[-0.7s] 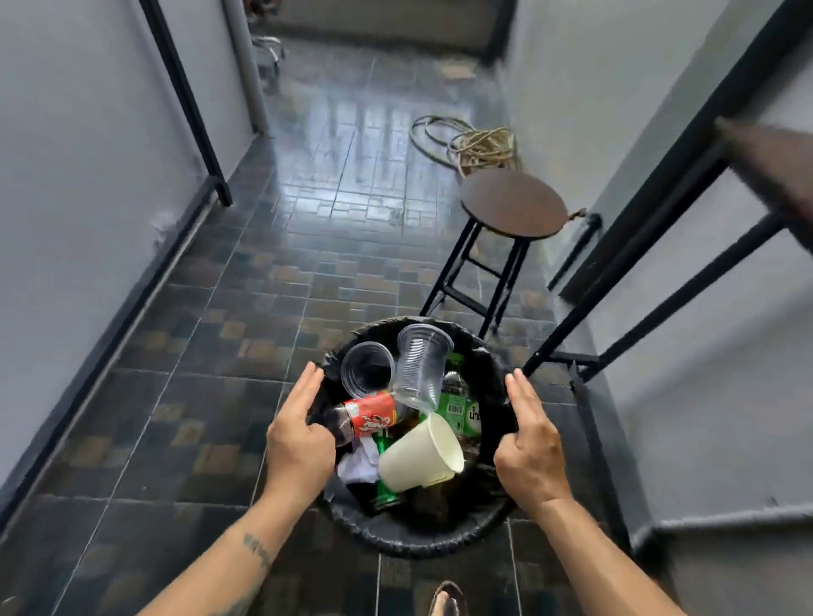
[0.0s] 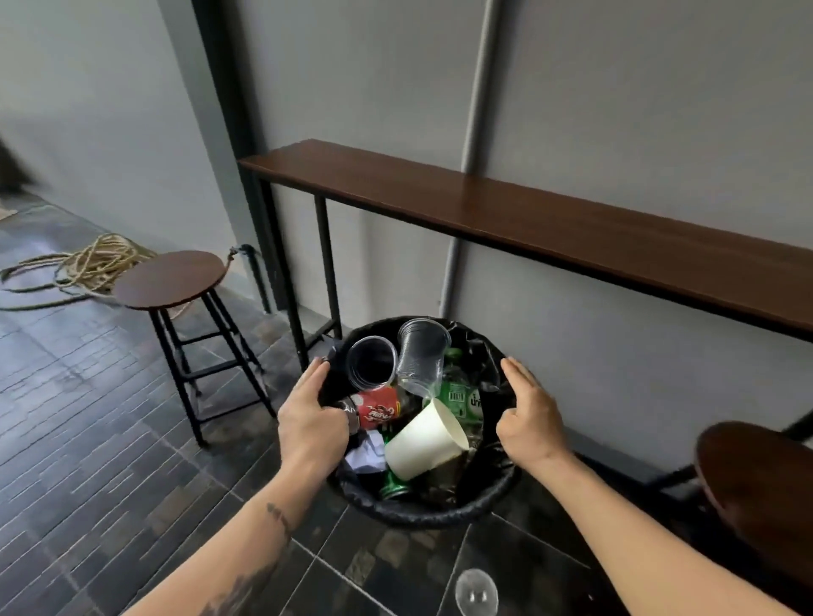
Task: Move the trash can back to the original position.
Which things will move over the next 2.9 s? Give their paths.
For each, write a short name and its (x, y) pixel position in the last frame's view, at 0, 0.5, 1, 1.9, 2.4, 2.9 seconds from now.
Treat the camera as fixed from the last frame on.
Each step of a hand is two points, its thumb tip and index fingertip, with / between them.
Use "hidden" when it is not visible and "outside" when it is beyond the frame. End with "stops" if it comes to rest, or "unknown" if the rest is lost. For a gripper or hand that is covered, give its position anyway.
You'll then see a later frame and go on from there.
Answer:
black-lined trash can full of rubbish: (419, 420) outside outside outside outside outside
left hand: (323, 418)/(324, 357) (757, 505)/(741, 441) outside outside outside (806, 584)/(779, 563)
right hand: (519, 415)/(507, 357) outside outside outside outside outside

